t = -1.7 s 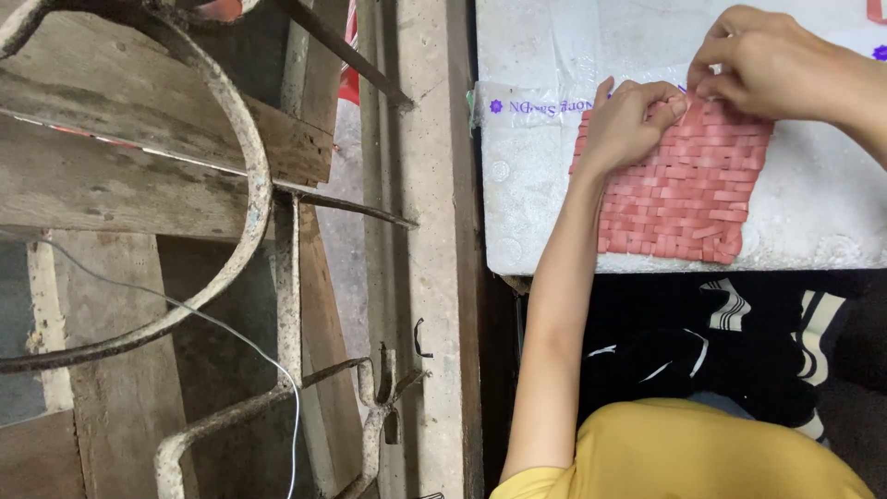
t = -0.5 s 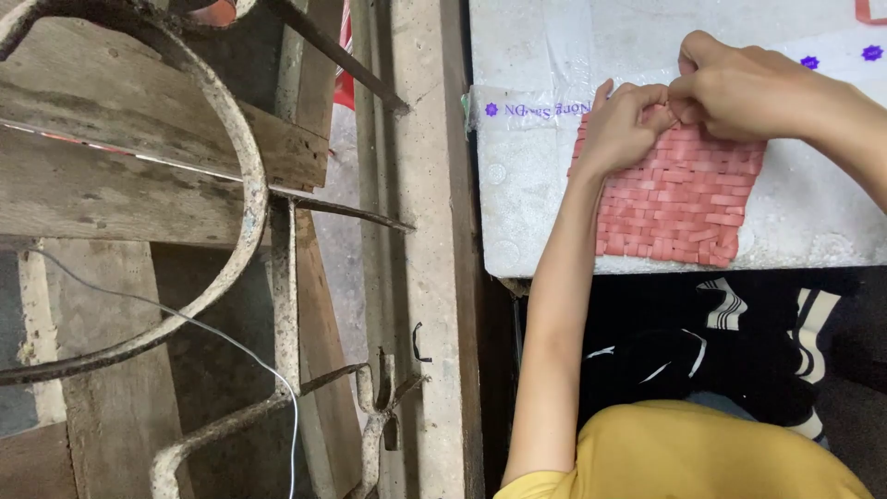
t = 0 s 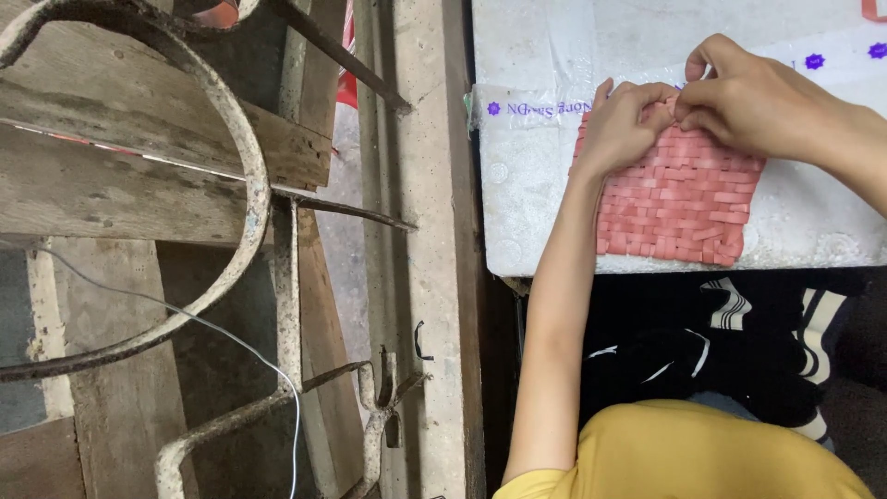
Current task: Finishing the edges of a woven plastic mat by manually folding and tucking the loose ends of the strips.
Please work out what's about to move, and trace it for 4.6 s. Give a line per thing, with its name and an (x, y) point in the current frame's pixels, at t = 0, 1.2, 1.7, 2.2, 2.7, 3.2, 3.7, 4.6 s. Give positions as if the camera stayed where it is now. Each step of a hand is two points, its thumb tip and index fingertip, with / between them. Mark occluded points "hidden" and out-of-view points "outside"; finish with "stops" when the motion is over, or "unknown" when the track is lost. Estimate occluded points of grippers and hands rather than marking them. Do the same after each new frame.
left hand: (675, 104)/(680, 119) (685, 105)/(683, 117) (687, 105)/(682, 120) (709, 100)/(681, 129) (697, 110)/(691, 114) (695, 101)/(691, 113) (695, 106)/(691, 109) (692, 110)/(684, 111)
right hand: (694, 118)/(685, 108) (684, 152)/(701, 167) (686, 187)/(689, 186) (681, 168)/(689, 185) (681, 206)/(680, 198) (691, 187)/(696, 189) (680, 181)/(687, 194) (679, 162)/(691, 176)

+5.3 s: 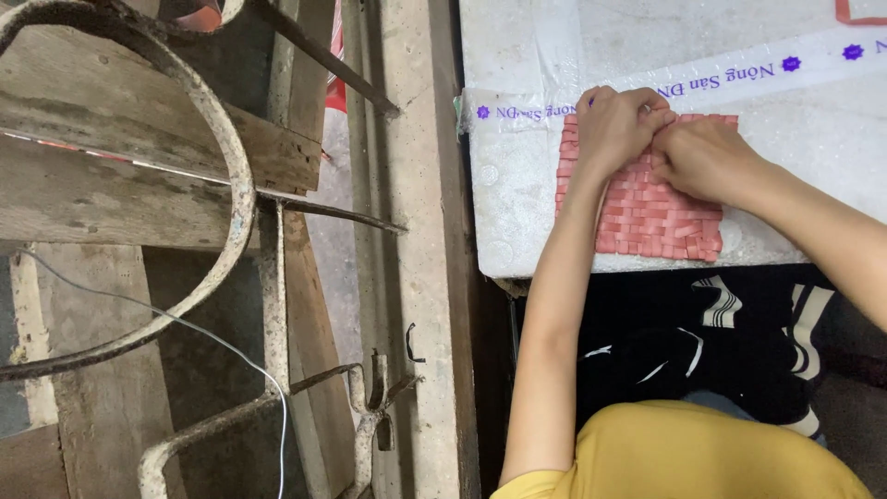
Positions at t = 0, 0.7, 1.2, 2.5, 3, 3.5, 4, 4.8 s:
pink woven plastic mat: (646, 184) (644, 184) (647, 183) (678, 72) (658, 105) stops
left hand: (673, 110)/(666, 114) (672, 113)/(664, 116) (667, 107)/(659, 111) (536, 134)/(503, 106) (597, 142)/(597, 110) (604, 149)/(605, 122) (615, 147)/(615, 118) (615, 150)/(618, 121)
right hand: (658, 171)/(674, 173) (652, 179)/(668, 189) (666, 98)/(671, 114) (769, 35)/(753, 36) (787, 75)/(722, 78) (760, 102)/(748, 105) (706, 101)/(733, 77) (669, 142)/(683, 141)

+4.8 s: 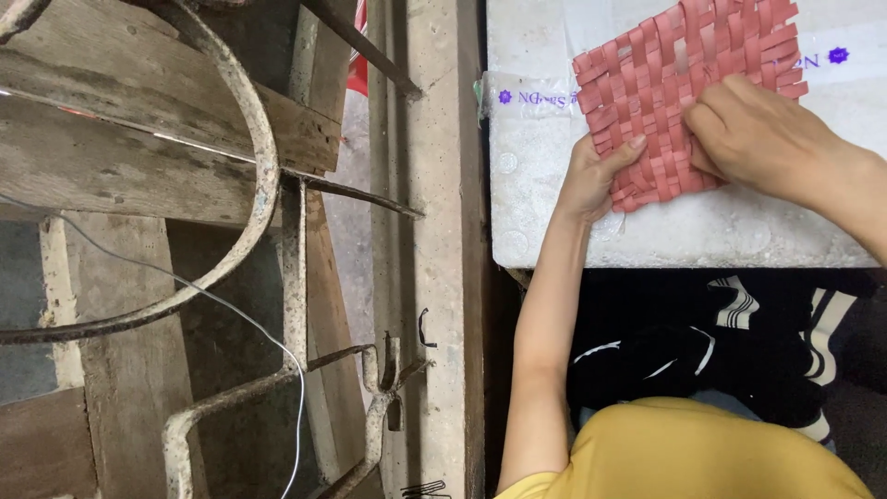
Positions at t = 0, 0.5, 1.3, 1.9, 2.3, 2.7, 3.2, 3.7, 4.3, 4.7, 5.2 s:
right hand: (701, 134)/(716, 134) (701, 121)/(699, 119) (848, 48)/(825, 29) (818, 111)/(781, 104) (804, 105)/(793, 107) (784, 85)/(784, 86) (692, 118)/(716, 114) (701, 123)/(719, 124) (702, 128)/(710, 130) (695, 114)/(699, 120) (700, 132)/(707, 123)

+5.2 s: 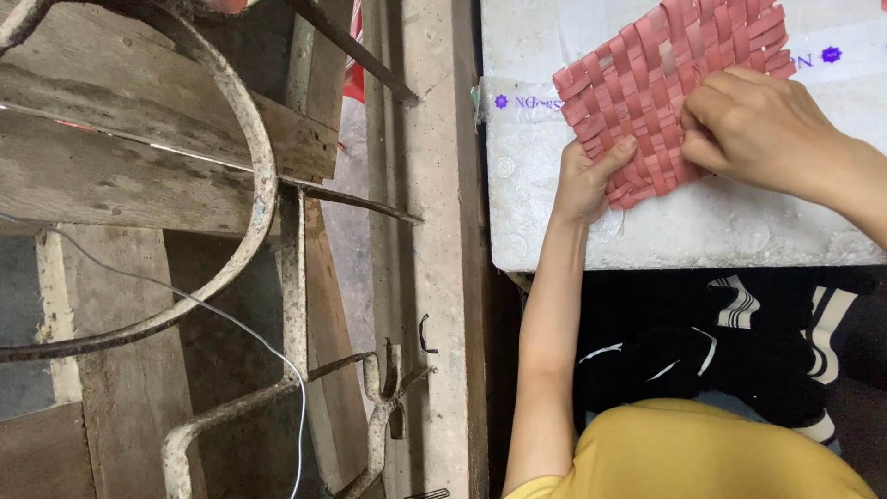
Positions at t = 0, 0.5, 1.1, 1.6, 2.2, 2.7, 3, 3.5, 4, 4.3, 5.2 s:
left hand: (632, 142)/(636, 120) (631, 140)/(634, 115) (622, 140)/(626, 115) (622, 138)/(622, 106) (621, 138)/(623, 108) (624, 136)/(624, 103) (624, 141)/(626, 109) (618, 137)/(620, 107) (617, 144)/(620, 113) (620, 144)/(625, 116) (625, 134)/(622, 104)
right hand: (695, 134)/(702, 125) (681, 134)/(698, 127) (685, 140)/(688, 137) (679, 131)/(696, 128) (705, 121)/(699, 125) (685, 128)/(699, 118) (715, 103)/(712, 125) (726, 48)/(710, 46) (808, 93)/(768, 91) (793, 104)/(774, 97) (777, 79)/(776, 72)

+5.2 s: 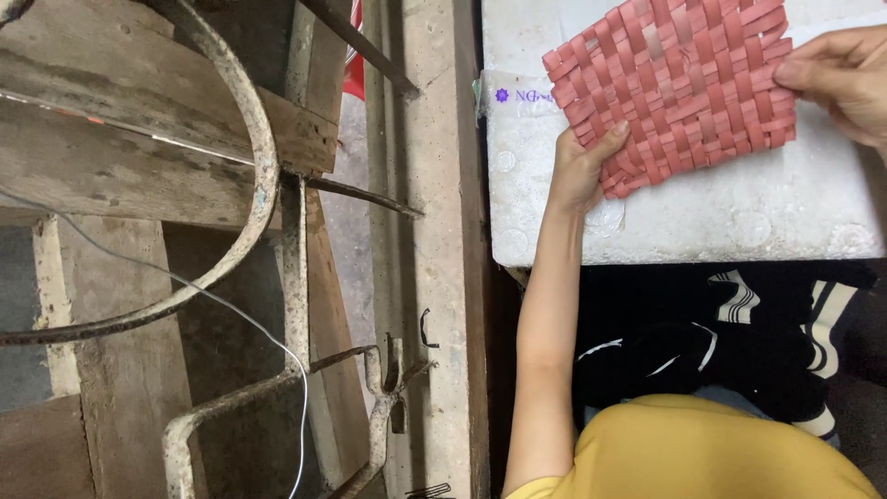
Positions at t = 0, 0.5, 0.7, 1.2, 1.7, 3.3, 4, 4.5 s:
pink woven plastic mat: (675, 89) (673, 86) (671, 90) (695, 104) (684, 99) (703, 119) (714, 119) (705, 118)
left hand: (627, 127)/(624, 97) (626, 127)/(625, 98) (620, 130)/(622, 102) (626, 145)/(631, 112) (625, 142)/(626, 110) (581, 140)/(589, 93) (616, 138)/(598, 88) (613, 143)/(603, 100)
right hand: (779, 71)/(778, 65) (757, 79)/(762, 73) (795, 64)/(766, 67) (813, 91)/(781, 86) (797, 79)/(780, 76) unknown

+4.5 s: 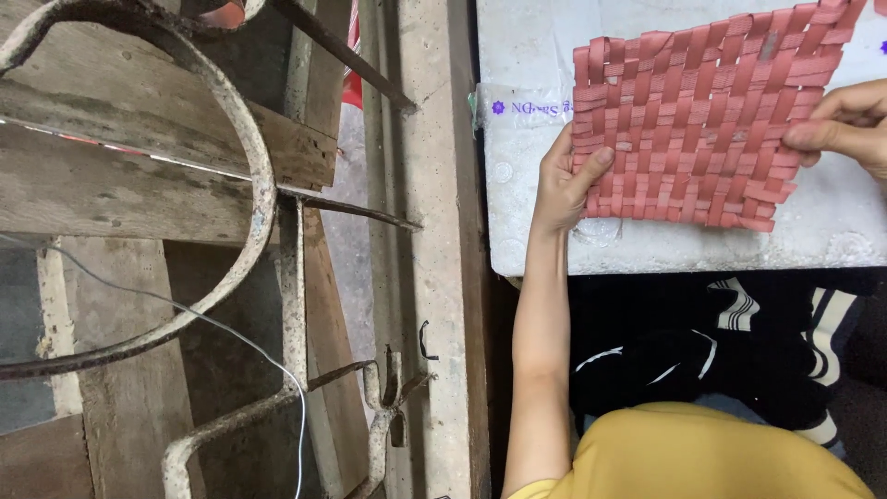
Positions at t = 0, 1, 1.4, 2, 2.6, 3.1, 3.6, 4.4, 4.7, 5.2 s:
pink woven plastic mat: (700, 125) (680, 109) (689, 115) (700, 121) (701, 123) (697, 132) (702, 144) (699, 161) (708, 162) (712, 178)
left hand: (609, 150)/(599, 108) (604, 142)/(592, 98) (612, 147)/(599, 100) (620, 150)/(606, 100) (580, 117)/(594, 99) (584, 107)/(582, 84) (618, 96)/(612, 82) (618, 104)/(614, 92) (623, 108)/(621, 84) (629, 115)/(628, 90)
right hand: (784, 132)/(790, 139) (785, 85)/(788, 84) (802, 62)/(795, 65) (814, 44)/(799, 51) (803, 48)/(812, 59) (794, 61)/(800, 64) (729, 45)/(729, 31) (641, 75)/(635, 89) (646, 84)/(637, 94) (649, 103)/(662, 109)

